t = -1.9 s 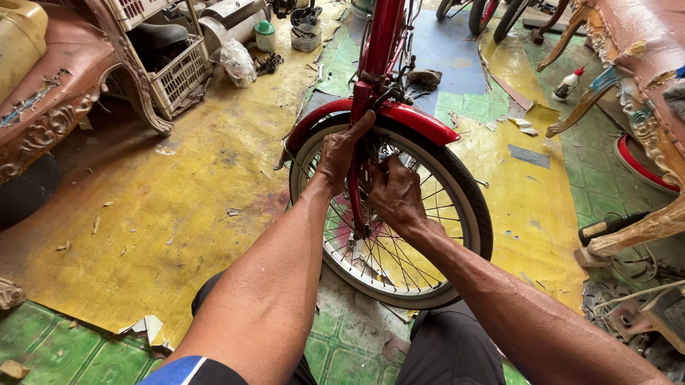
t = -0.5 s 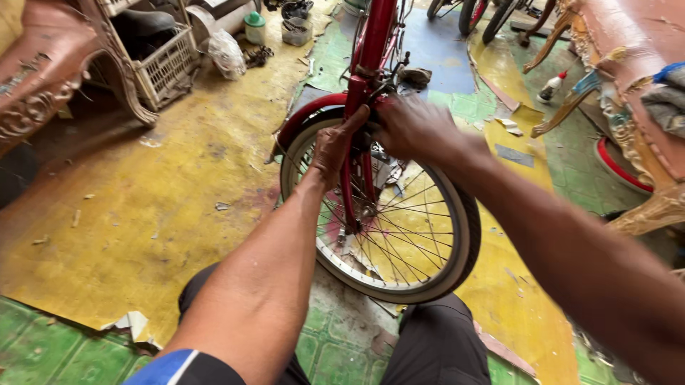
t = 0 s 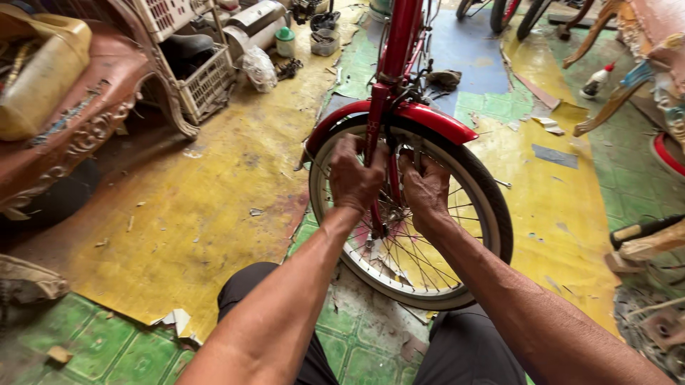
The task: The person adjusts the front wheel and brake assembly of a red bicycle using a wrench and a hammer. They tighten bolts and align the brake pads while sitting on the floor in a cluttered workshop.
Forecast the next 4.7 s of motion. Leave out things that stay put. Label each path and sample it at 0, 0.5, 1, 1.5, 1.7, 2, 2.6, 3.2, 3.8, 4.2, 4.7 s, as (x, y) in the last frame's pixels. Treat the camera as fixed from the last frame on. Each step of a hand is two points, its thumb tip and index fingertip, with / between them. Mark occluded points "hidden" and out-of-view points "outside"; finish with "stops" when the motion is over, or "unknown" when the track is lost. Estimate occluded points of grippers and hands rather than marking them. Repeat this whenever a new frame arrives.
open-end steel wrench: (417, 158) (420, 159) (418, 163) (421, 151) (422, 148) (422, 146) (424, 146) (422, 144) (424, 144) (424, 156) (403, 137)
left hand: (383, 140)/(348, 132) (403, 142)/(392, 148) (391, 130)/(386, 148) (388, 148)/(386, 130) (390, 151)/(388, 140) stops
right hand: (401, 159)/(398, 163) (409, 161)/(408, 169) (402, 163)/(400, 167) (406, 150)/(411, 152) (408, 150)/(411, 156) (410, 148)/(412, 155) (410, 149)/(410, 153) (410, 147)/(412, 152) (411, 147)/(416, 155) (419, 156)/(420, 158) (415, 139)/(420, 138)

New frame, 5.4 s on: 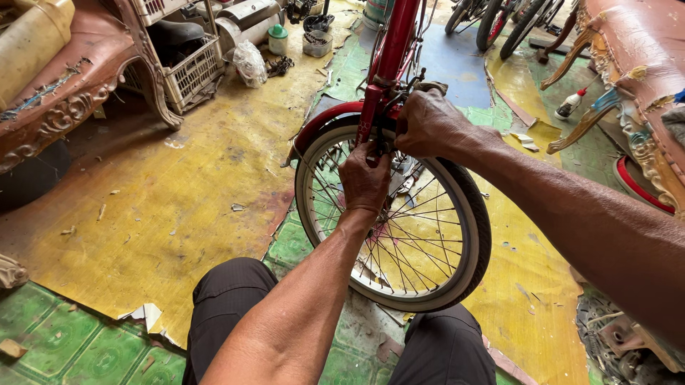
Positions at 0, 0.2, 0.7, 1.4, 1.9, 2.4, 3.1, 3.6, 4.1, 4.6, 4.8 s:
open-end steel wrench: (394, 126) (394, 129) (399, 137) (393, 134) (388, 128) (395, 142) (404, 145) (406, 143) (407, 159) (402, 153) (402, 148)
left hand: (389, 151)/(384, 145) (391, 151)/(385, 146) (393, 149)/(385, 145) (392, 149)/(384, 143) (392, 149)/(384, 144) (389, 149)/(383, 143) (354, 132)/(361, 143) (376, 136)/(382, 143) (377, 135)/(379, 141) (377, 144)/(377, 140) (379, 144)/(379, 142)
right hand: (405, 140)/(405, 143) (405, 141)/(409, 147) (407, 147)/(411, 153) (398, 135)/(401, 135) (395, 130)/(401, 137) (405, 153)/(401, 148) (407, 158)/(414, 159) (407, 155)/(416, 154) (405, 163)/(407, 168) (394, 157)/(399, 157) (393, 151)/(401, 152)

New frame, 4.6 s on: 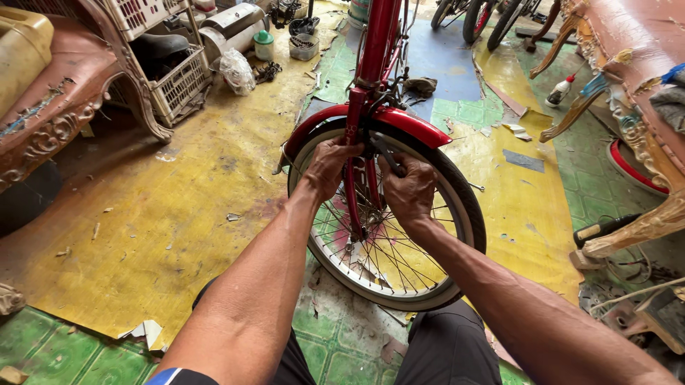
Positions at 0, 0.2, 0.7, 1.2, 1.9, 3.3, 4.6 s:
open-end steel wrench: (389, 155) (388, 150) (386, 149) (396, 148) (399, 148) (374, 128) (381, 127)
left hand: (364, 148)/(364, 143) (366, 147)/(366, 145) (367, 146)/(365, 147) (368, 145)/(369, 147) (368, 145)/(368, 147) (364, 147)/(364, 148) (347, 139)/(342, 136)
right hand: (381, 159)/(387, 159) (380, 153)/(388, 154) (381, 152)/(386, 152) (384, 152)/(391, 165) (383, 152)/(392, 163) (386, 134)/(399, 139) (393, 141)/(400, 143)

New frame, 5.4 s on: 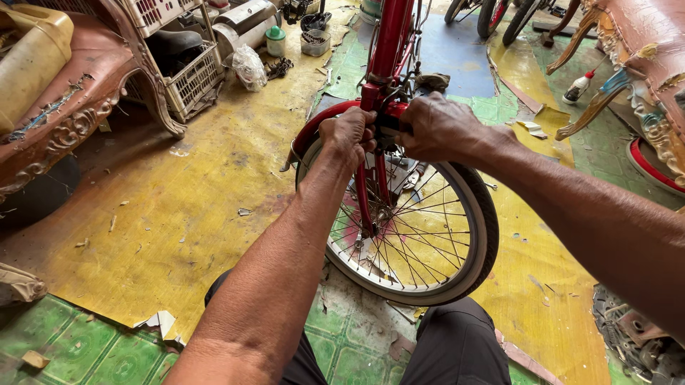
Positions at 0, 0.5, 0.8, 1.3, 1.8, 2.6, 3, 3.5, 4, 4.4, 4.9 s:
open-end steel wrench: (394, 124) (390, 130) (391, 134) (389, 134) (389, 134) (390, 143) (391, 145) (391, 145) (398, 153) (400, 151) (481, 139)
left hand: (373, 114)/(368, 115) (366, 161)/(361, 149) (403, 151)/(383, 150) (395, 148)/(373, 136) (394, 146)/(373, 136) (395, 148)/(373, 137) (391, 148)/(376, 131) (391, 152)/(377, 130) (389, 153)/(377, 139) (396, 148)/(376, 133) (379, 146)/(350, 130)
right hand: (408, 135)/(417, 143) (398, 140)/(409, 144) (397, 142)/(411, 146) (396, 130)/(406, 132) (397, 131)/(410, 137) (398, 146)/(407, 151) (397, 147)/(405, 153) (401, 145)/(408, 154) (404, 151)/(402, 158) (401, 154)/(416, 170) (455, 153)/(472, 143)

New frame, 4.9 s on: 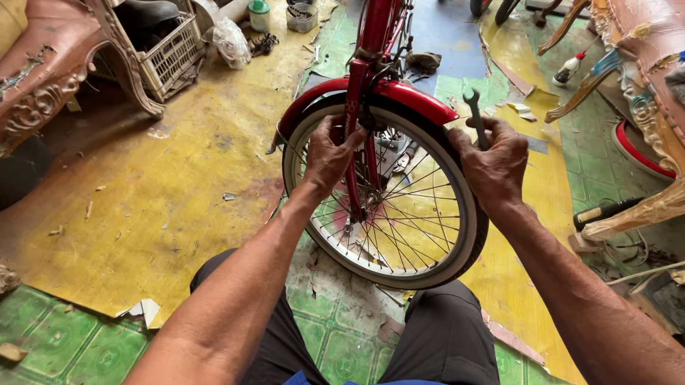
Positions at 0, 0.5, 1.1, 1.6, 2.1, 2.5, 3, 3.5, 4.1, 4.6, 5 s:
open-end steel wrench: (477, 120) (466, 126) (464, 129) (484, 108) (379, 144) hidden hidden hidden hidden (334, 129) (320, 132)
left hand: (369, 128)/(338, 109) (369, 124)/(366, 129) (369, 122)/(360, 136) (367, 115)/(330, 107) (376, 129)/(383, 137) (377, 116)/(366, 115) (380, 129)/(361, 115) (363, 130)/(357, 124) (367, 130)/(357, 131) (364, 130)/(355, 124) (357, 129)/(348, 126)
right hand: (450, 134)/(467, 124) (444, 141)/(450, 136) (443, 144)/(451, 138) (461, 119)/(464, 123) (381, 158)/(393, 146) (409, 132)/(425, 115) (395, 129)/(397, 126) (429, 86)/(394, 113) (434, 94)/(411, 105) (427, 95)/(391, 114) (424, 93)/(390, 119)

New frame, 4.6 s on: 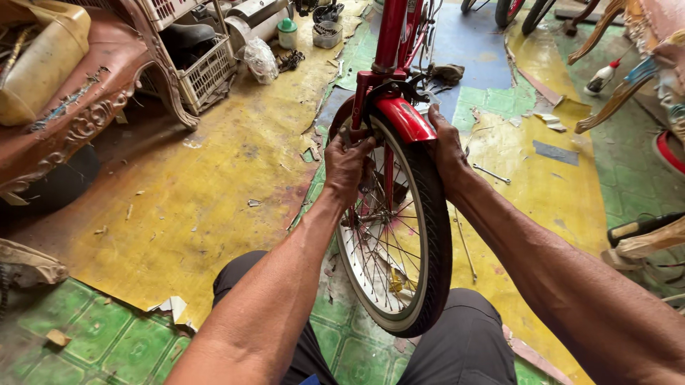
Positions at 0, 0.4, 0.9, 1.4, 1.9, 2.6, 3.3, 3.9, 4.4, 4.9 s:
open-end steel wrench: (348, 137) (335, 140) (338, 138) (325, 131) (350, 140) (349, 105) (354, 104) hidden hidden hidden
left hand: (376, 138)/(367, 132) (370, 137)/(361, 135) (369, 139)/(360, 134) (358, 131)/(355, 128) (379, 140)/(372, 135) (374, 108)/(368, 106) stops
right hand: (435, 104)/(402, 123) (431, 103)/(400, 128) (424, 110)/(400, 134) (423, 123)/(412, 126) (417, 130)/(415, 147) (416, 108)/(417, 89) (412, 106)/(415, 97) (414, 105)/(411, 92) (413, 102)/(428, 81) (410, 105)/(423, 82)

